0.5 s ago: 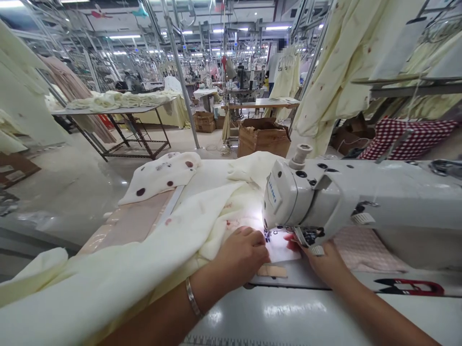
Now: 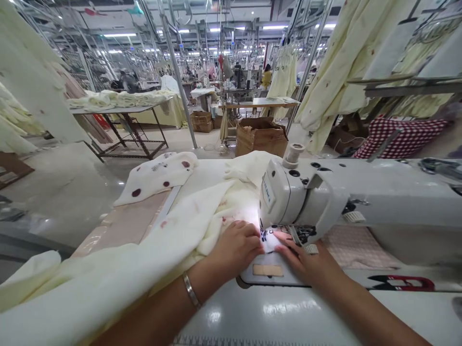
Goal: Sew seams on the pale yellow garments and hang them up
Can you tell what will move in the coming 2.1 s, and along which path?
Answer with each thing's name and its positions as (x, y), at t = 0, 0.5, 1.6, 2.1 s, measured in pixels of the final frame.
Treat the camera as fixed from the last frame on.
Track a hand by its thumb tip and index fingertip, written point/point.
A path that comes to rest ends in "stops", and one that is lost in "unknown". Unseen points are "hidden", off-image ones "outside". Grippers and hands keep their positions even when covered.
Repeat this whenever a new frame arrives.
pale yellow printed garment: (166, 240) (166, 243) (148, 272) (148, 272)
left hand: (266, 251)/(261, 251) (265, 249)/(260, 251) (240, 257)/(235, 246) (262, 262)/(264, 253)
right hand: (281, 245)/(279, 243) (286, 233)/(290, 242) (278, 266)/(267, 257) (270, 286)/(264, 285)

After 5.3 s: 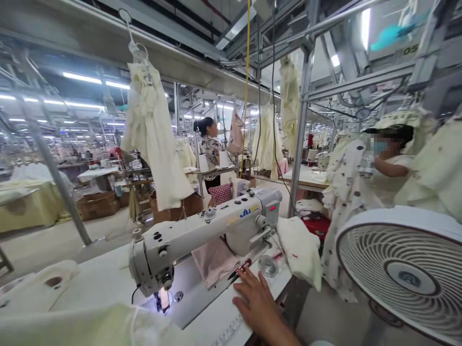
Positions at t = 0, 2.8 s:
right hand: (235, 299)/(234, 288) (201, 334)/(195, 299)

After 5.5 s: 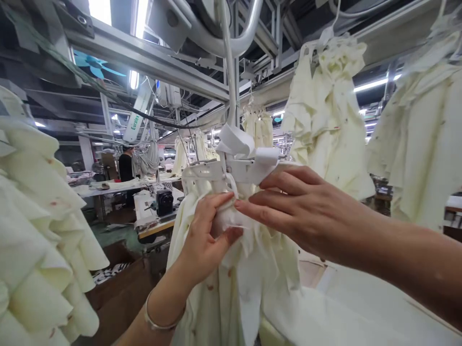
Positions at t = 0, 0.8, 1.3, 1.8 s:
pale yellow printed garment: (242, 274) (319, 324) (340, 338) (363, 338)

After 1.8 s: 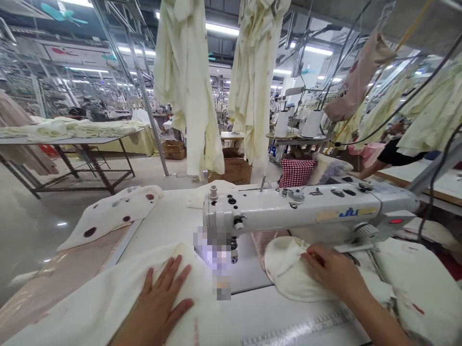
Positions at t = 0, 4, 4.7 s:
pale yellow printed garment: (123, 298) (133, 304) (124, 296)
oval cream fabric piece: (307, 271) (276, 264) (276, 264)
left hand: (191, 299)/(194, 271) (224, 334)/(211, 336) (209, 299)/(210, 276)
right hand: (308, 254)/(311, 259) outside (231, 319)/(225, 317)

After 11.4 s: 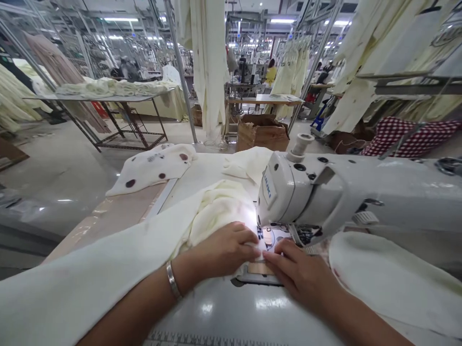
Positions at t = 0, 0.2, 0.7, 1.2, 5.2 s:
pale yellow printed garment: (159, 240) (159, 239) (146, 244) (114, 296) hidden
left hand: (254, 256)/(262, 257) (256, 245)/(260, 247) (254, 237)/(256, 239) (261, 282)/(255, 267) unknown
right hand: (275, 260)/(264, 254) (274, 258)/(264, 250) (275, 263)/(263, 256) outside unknown

